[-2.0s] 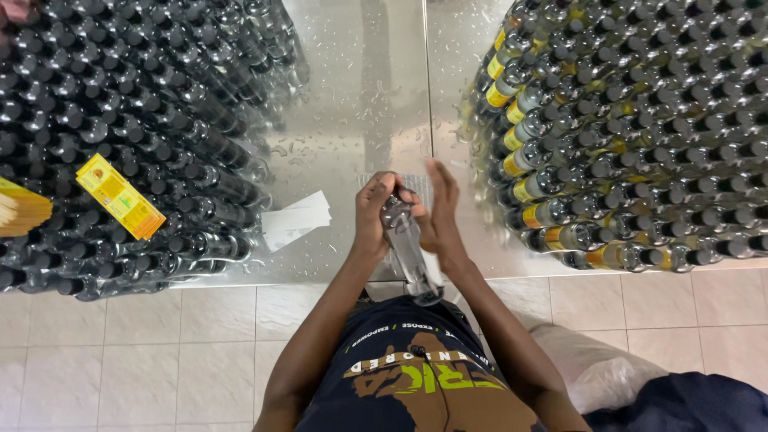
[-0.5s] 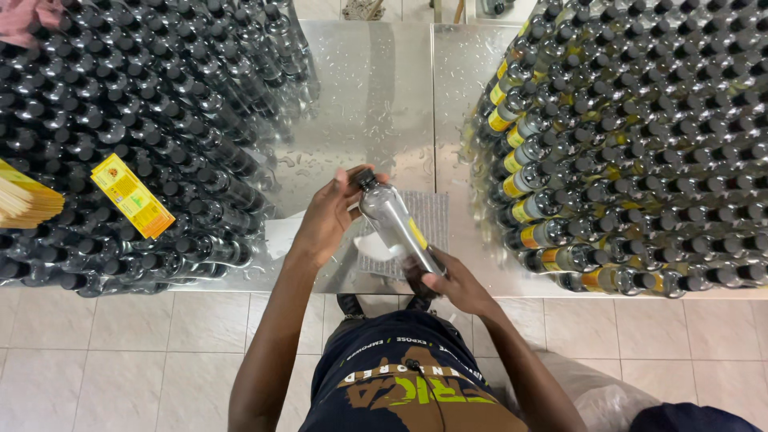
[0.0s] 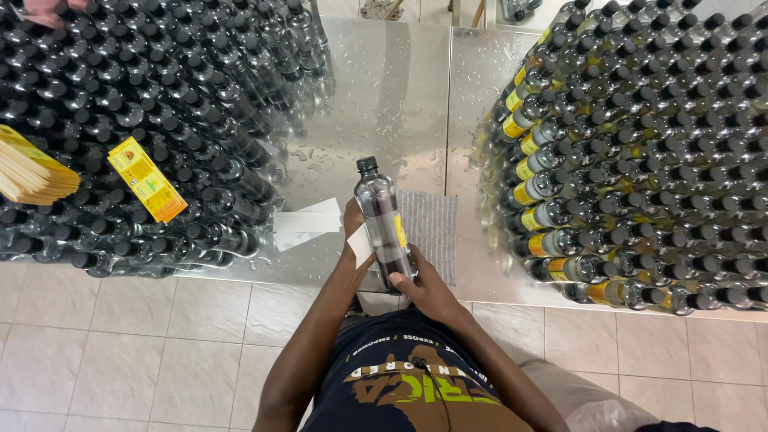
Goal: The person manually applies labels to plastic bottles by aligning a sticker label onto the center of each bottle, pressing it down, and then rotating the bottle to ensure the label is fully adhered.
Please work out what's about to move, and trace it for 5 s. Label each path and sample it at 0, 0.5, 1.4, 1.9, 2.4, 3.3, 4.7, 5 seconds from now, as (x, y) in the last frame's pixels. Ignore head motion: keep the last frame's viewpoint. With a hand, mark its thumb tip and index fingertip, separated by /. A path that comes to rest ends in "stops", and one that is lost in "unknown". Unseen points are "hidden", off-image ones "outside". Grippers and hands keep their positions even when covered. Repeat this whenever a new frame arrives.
clear plastic bottle with black cap and yellow label: (384, 224) (386, 223) (406, 208) (415, 218) (472, 189) hidden hidden hidden
yellow sticker label: (149, 180) (149, 180) (149, 180) (149, 180) (149, 180) (149, 180) (372, 222) (395, 221)
left hand: (387, 200)/(392, 206) (384, 195)/(394, 197) (409, 218)/(390, 200) (423, 264)/(395, 205) (427, 242)/(412, 194) (189, 226)/(174, 208) (343, 235)/(337, 222) (382, 238)/(379, 224)
right hand: (392, 278)/(398, 246) (387, 278)/(420, 236) (394, 269)/(426, 226) (452, 246)/(452, 233) (479, 187)/(485, 175) (285, 225)/(283, 198) (431, 232)/(441, 222) (389, 242)/(397, 214)

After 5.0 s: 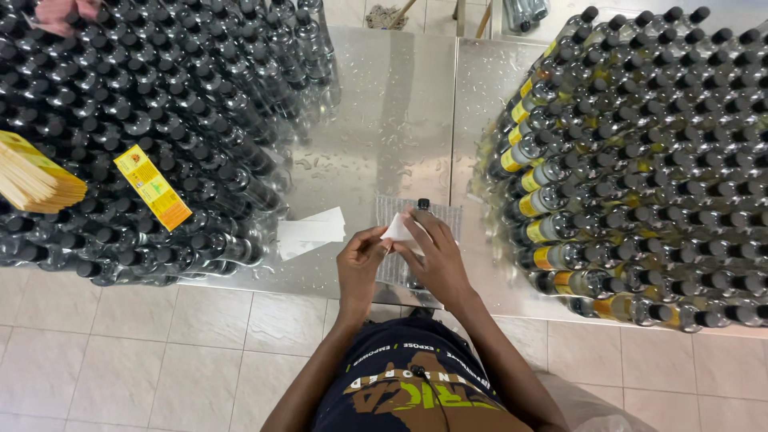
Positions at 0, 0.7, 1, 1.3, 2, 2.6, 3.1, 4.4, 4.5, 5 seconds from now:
yellow sticker label: (402, 230) (413, 244) (413, 248) (412, 264) (412, 249) (425, 242) (426, 230) (430, 242) (427, 242) (402, 242)
left hand: (388, 248)/(385, 234) (398, 252)/(399, 242) (399, 253)/(401, 242) (399, 250)/(403, 246) (411, 250)/(412, 244) (411, 257)/(416, 249) (391, 254)/(402, 257) (421, 242)/(425, 234) (423, 243)/(425, 236) (400, 247)/(404, 241)
right hand: (395, 251)/(403, 223) (411, 259)/(417, 233) (406, 260)/(414, 239) (413, 257)/(411, 245) (420, 252)/(418, 248) (418, 258)/(417, 257) (454, 240)/(450, 242) (430, 255)/(429, 233) (430, 251)/(431, 236) (408, 244)/(405, 238)

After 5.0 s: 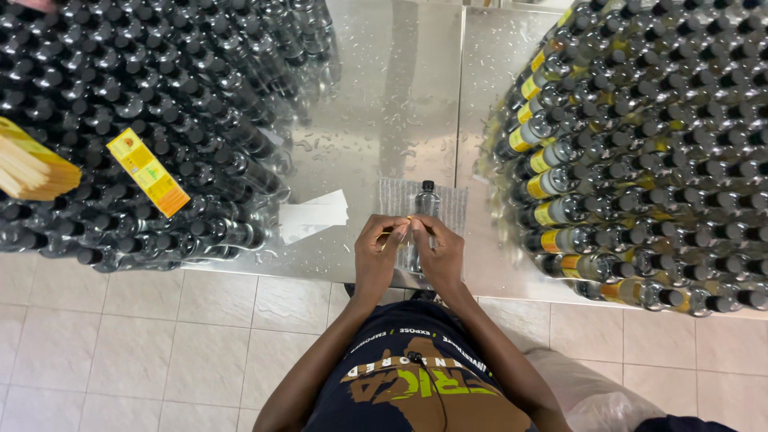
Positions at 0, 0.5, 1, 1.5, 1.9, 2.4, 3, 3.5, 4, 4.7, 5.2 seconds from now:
yellow sticker label: (408, 228) (317, 245) (262, 269) (384, 221) (431, 235) stops
white label backing paper: hidden (380, 210) (323, 214) stops
left hand: (405, 233)/(410, 227) (287, 269)/(286, 261) (250, 277)/(251, 272) (374, 256)/(379, 241) (425, 242)/(420, 241) (430, 242)/(421, 244) (430, 236)/(419, 241) stops
right hand: (414, 229)/(411, 224) (399, 189)/(395, 194) (310, 266)/(311, 229) (401, 230)/(410, 225) (445, 241)/(448, 243) (449, 244)/(451, 248) (441, 239)/(449, 241) stops

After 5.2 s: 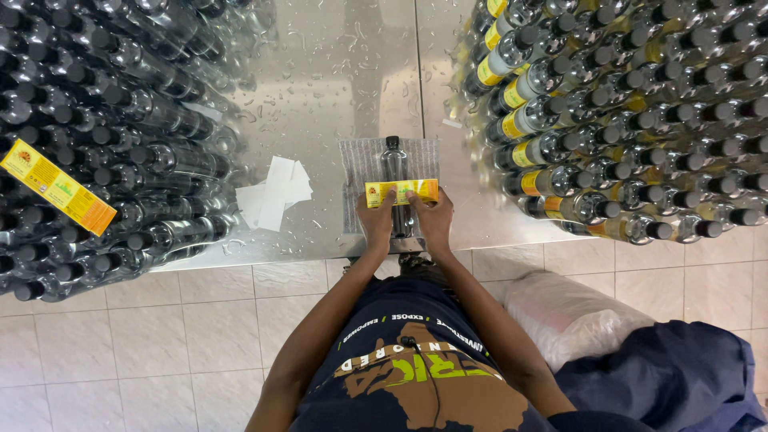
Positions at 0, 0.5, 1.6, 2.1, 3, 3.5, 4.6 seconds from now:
clear plastic bottle with black cap: (397, 188) (397, 188) (337, 213) (356, 227) (360, 186) (314, 200) (398, 174)
yellow sticker label: (402, 192) (402, 188) (359, 206) (367, 236) (379, 195) (325, 214) (402, 186)
left hand: (398, 191)/(385, 196) (412, 214)/(384, 193) (280, 154)/(311, 154) (321, 171)/(347, 166) (313, 165)/(316, 154) (288, 178)/(287, 156) (403, 189)/(378, 155)
right hand: (404, 196)/(419, 196) (405, 204)/(419, 196) (374, 274)/(383, 212) (368, 196)/(362, 143) (372, 240)/(388, 195) (327, 255)/(348, 216) (395, 242)/(421, 198)

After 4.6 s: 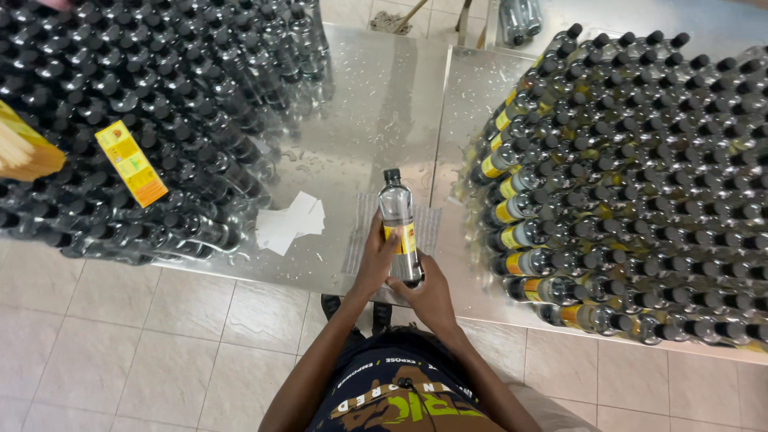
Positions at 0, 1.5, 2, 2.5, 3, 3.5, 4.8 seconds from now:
left hand: (403, 235)/(388, 206) (320, 294)/(319, 281) (214, 339)/(222, 326) (33, 397)/(47, 384) outside outside outside

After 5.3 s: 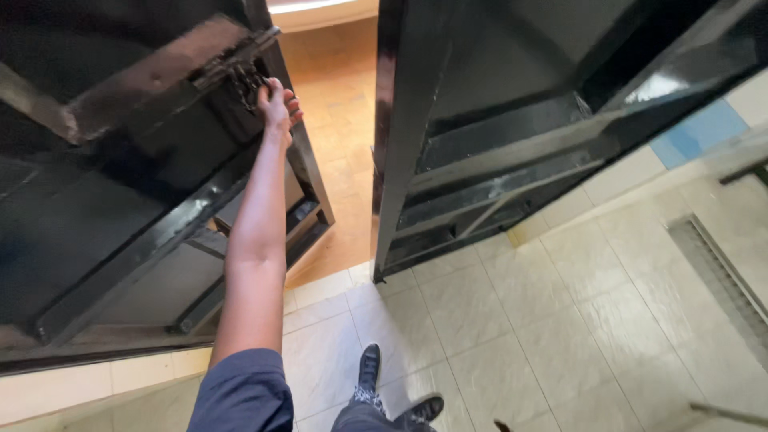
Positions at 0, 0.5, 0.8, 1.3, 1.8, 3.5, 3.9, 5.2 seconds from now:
black metal door: (144, 180) (155, 173) (174, 191) (201, 225) (222, 230) hidden hidden hidden
left hand: (272, 72)/(281, 78) (286, 94)/(302, 103) (309, 137)/(326, 141) (333, 185)/(348, 189) (338, 210)/(350, 212) unknown

